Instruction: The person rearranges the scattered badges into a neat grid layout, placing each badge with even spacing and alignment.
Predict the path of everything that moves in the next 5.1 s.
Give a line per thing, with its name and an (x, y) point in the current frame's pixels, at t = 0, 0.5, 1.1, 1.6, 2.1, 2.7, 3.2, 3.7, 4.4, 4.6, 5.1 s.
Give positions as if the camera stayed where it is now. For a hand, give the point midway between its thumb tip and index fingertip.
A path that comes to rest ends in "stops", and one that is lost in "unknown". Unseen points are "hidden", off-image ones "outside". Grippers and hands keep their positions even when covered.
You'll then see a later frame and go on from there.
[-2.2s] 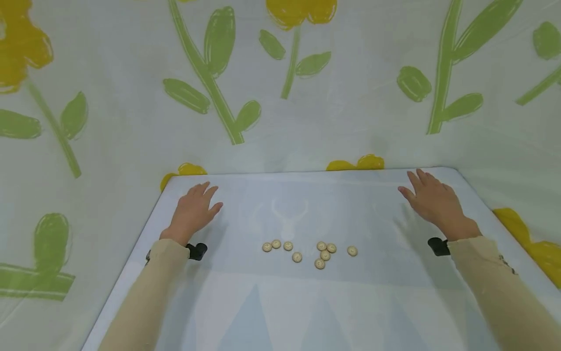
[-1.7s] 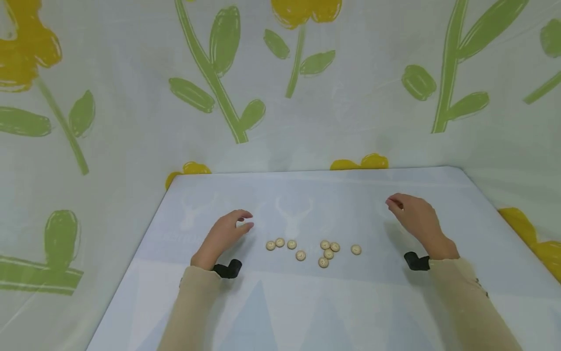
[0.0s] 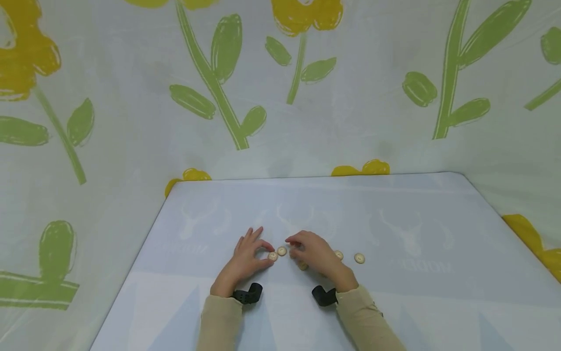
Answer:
round cream badge: (281, 251) (282, 252) (285, 250) (286, 243) (284, 240) (280, 237) stops
right hand: (286, 249) (281, 254) (283, 251) (284, 246) (283, 241) (279, 238) (279, 238) (278, 237) stops

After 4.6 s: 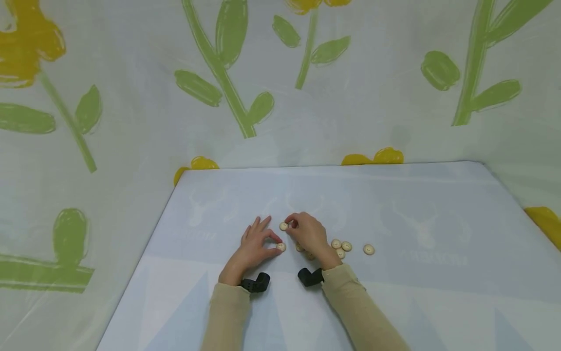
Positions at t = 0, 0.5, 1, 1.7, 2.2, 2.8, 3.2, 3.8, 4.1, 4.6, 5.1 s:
right hand: (284, 227) (285, 224) (291, 223) (296, 231) (295, 243) (296, 250) (297, 250) (296, 249) (297, 248) (297, 245) (297, 241)

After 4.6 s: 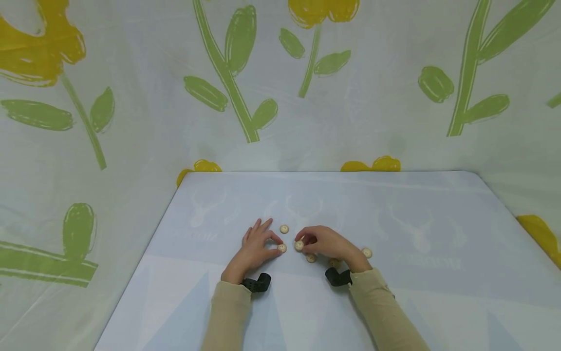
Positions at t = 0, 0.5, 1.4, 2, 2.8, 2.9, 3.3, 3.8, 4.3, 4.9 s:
round cream badge: (299, 246) (299, 241) (298, 229) (294, 219) (287, 213) stops
right hand: (297, 247) (298, 243) (296, 230) (293, 219) (287, 215) (287, 214) (285, 213) (285, 214) (284, 214) (286, 207)

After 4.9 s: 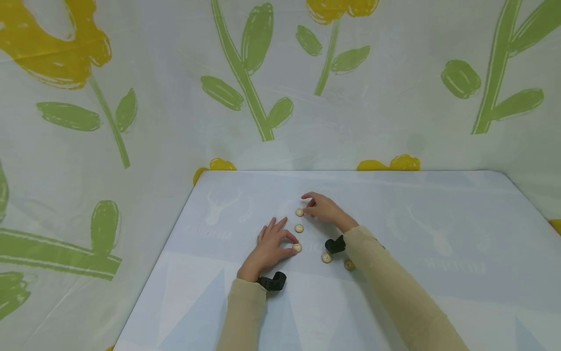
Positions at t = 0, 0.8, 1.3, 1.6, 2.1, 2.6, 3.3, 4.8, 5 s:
right hand: (301, 206) (309, 215) (313, 223) (318, 228) (322, 241) (327, 251) (326, 261) (325, 253) (325, 252)

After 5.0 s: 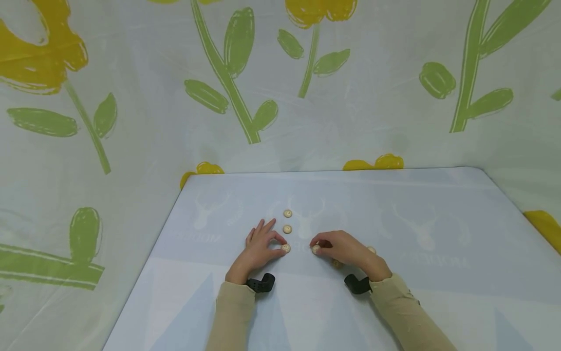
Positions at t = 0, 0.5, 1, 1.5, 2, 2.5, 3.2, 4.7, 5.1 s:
round cream badge: (316, 249) (316, 248) (316, 246) (317, 243) (318, 238) (315, 235) (313, 225) (305, 214) (305, 214)
right hand: (312, 251) (313, 251) (313, 250) (316, 245) (317, 241) (314, 237) (312, 225) (304, 216) (305, 216)

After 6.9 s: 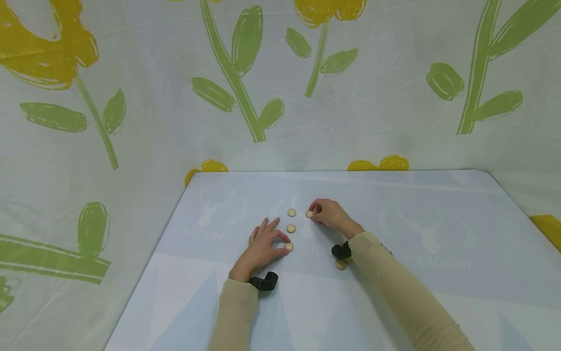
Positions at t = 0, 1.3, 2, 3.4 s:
right hand: (310, 216) (331, 221) (340, 240) (343, 251)

